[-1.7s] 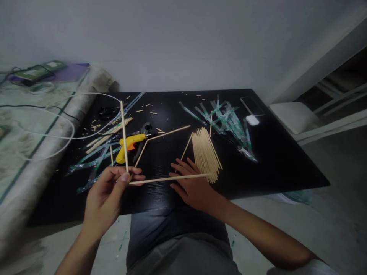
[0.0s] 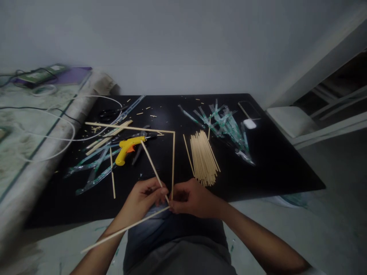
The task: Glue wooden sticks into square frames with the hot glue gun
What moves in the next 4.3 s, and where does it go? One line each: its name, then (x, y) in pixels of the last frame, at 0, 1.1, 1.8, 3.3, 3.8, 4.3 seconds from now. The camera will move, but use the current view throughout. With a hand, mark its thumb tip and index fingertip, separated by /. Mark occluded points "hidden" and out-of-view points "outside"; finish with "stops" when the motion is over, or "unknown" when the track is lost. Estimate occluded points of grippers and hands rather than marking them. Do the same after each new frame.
wooden stick: (173, 168) (188, 163) (189, 171) (195, 172) (155, 177) (138, 178)
wooden stick: (131, 128) (185, 103) (182, 122) (180, 127) (114, 161) (90, 198)
wooden stick: (126, 229) (130, 220) (143, 175) (162, 160) (163, 163) (163, 163)
wooden stick: (155, 171) (161, 160) (173, 163) stops
left hand: (169, 188)/(165, 197) (165, 172)/(165, 171) (166, 182)/(166, 188) (161, 173)/(152, 182) (167, 186)/(169, 197) (158, 180)/(159, 183)
right hand: (168, 208)/(173, 209) (174, 187)/(176, 190) (177, 192)/(178, 192) (179, 193)/(184, 197) (167, 215)/(176, 223) (175, 191)/(173, 196)

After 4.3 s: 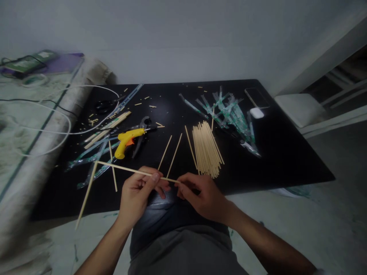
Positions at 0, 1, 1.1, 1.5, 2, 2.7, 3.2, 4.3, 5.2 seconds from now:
wooden stick: (138, 172) (143, 169) (146, 173) (127, 194) (128, 210) (135, 192) (143, 192) (143, 176) (163, 190)
wooden stick: (87, 194) (60, 107) (102, 107) (83, 158) (42, 172) (90, 158) (90, 154) (101, 150) (154, 143)
left hand: (158, 174)/(160, 176) (160, 171)/(157, 182) (159, 171)/(156, 181) (162, 181)/(157, 191) (164, 186)/(163, 196) (161, 176)/(155, 193) (169, 175)/(157, 191) (163, 164)/(153, 172) (181, 181)/(174, 199)
right hand: (177, 185)/(175, 190) (179, 198)/(175, 204) (177, 197)/(174, 202) (184, 181)/(177, 189) (182, 179)/(179, 187) (182, 186)/(177, 187) (186, 185)/(185, 192) (316, 158)/(310, 159) (207, 172)/(212, 181)

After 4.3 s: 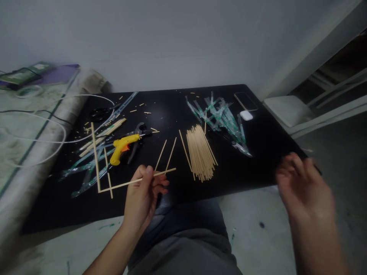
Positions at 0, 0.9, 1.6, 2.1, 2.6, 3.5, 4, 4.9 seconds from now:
wooden stick: (138, 180) (158, 193) (148, 201) (171, 223) (158, 219) (156, 190) (154, 193) (156, 194)
wooden stick: (96, 157) (148, 148) (185, 166) hidden hidden hidden hidden hidden
left hand: (156, 167)/(148, 177) (175, 184)/(169, 202) (141, 192)/(143, 181) unknown
right hand: (298, 155)/(292, 157) (199, 174)/(203, 181) (162, 178)/(149, 172) (175, 191)/(165, 187) (175, 184)/(172, 181) (173, 187)/(174, 193) (175, 191)/(173, 192) (173, 191)/(173, 193)

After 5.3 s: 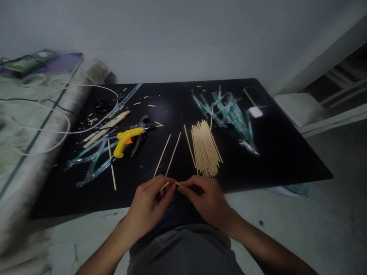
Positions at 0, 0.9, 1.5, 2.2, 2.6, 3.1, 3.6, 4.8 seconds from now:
wooden stick: (163, 187) (165, 188) (124, 194) (137, 168) (146, 151) (161, 154) (159, 159) (161, 160)
wooden stick: hidden hidden (173, 193) (175, 230) (179, 164) (168, 151) (163, 156) (164, 158)
wooden stick: (173, 155) (173, 155) (173, 155) (173, 155) (173, 155) (173, 155) (172, 152) (189, 144)
left hand: (174, 186)/(177, 187) (169, 190)/(169, 197) (136, 191)/(126, 206) (112, 193)/(113, 190) (141, 158)/(150, 151) (160, 175)/(164, 165) (157, 174)/(167, 160) (159, 173)/(165, 160)
right hand: (178, 188)/(176, 189) (175, 191)/(173, 195) (171, 198)/(174, 203) (175, 180)/(176, 179) (212, 153)/(219, 160) (167, 180)/(162, 177) (170, 176)/(164, 164) (172, 170)/(161, 168)

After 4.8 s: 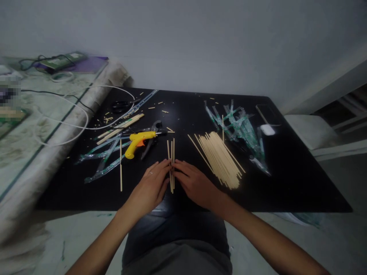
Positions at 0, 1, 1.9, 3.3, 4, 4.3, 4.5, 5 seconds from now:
wooden stick: (170, 166) (153, 194) (156, 196) (158, 182) stops
wooden stick: (174, 164) (181, 162) (187, 157) (187, 158) (181, 162) (208, 166) (208, 170) (211, 172)
wooden stick: (172, 167) (173, 158) (169, 151) (177, 147) stops
left hand: (167, 179)/(174, 167) (160, 196)/(162, 200) (152, 174)/(149, 181) (157, 165)/(151, 170) (154, 170)/(151, 177) stops
right hand: (181, 178)/(169, 174) (172, 173)/(169, 166) (170, 165)/(161, 158) (170, 161)/(166, 152) (170, 169)/(165, 172) (202, 140)/(202, 137) (199, 149)/(199, 149) (200, 149)/(200, 151)

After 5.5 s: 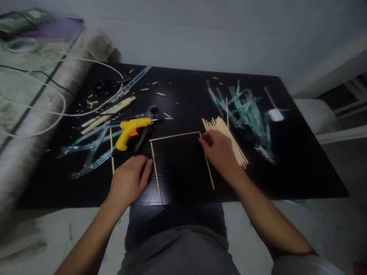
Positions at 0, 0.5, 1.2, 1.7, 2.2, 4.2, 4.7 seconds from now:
yellow hot glue gun: (131, 128) (131, 128) (131, 128) (131, 128) (130, 128) (118, 149) hidden
left hand: (151, 162)/(149, 167) (154, 186)/(159, 167) (155, 185)/(159, 166) (154, 183)/(158, 166) (131, 133)/(123, 143) (121, 158)/(120, 155) unknown
right hand: (201, 138)/(201, 139) (208, 164)/(204, 161) (215, 151)/(215, 155) (194, 151)/(193, 147) (161, 149)/(154, 144) (164, 136)/(159, 140) (162, 135)/(158, 139)

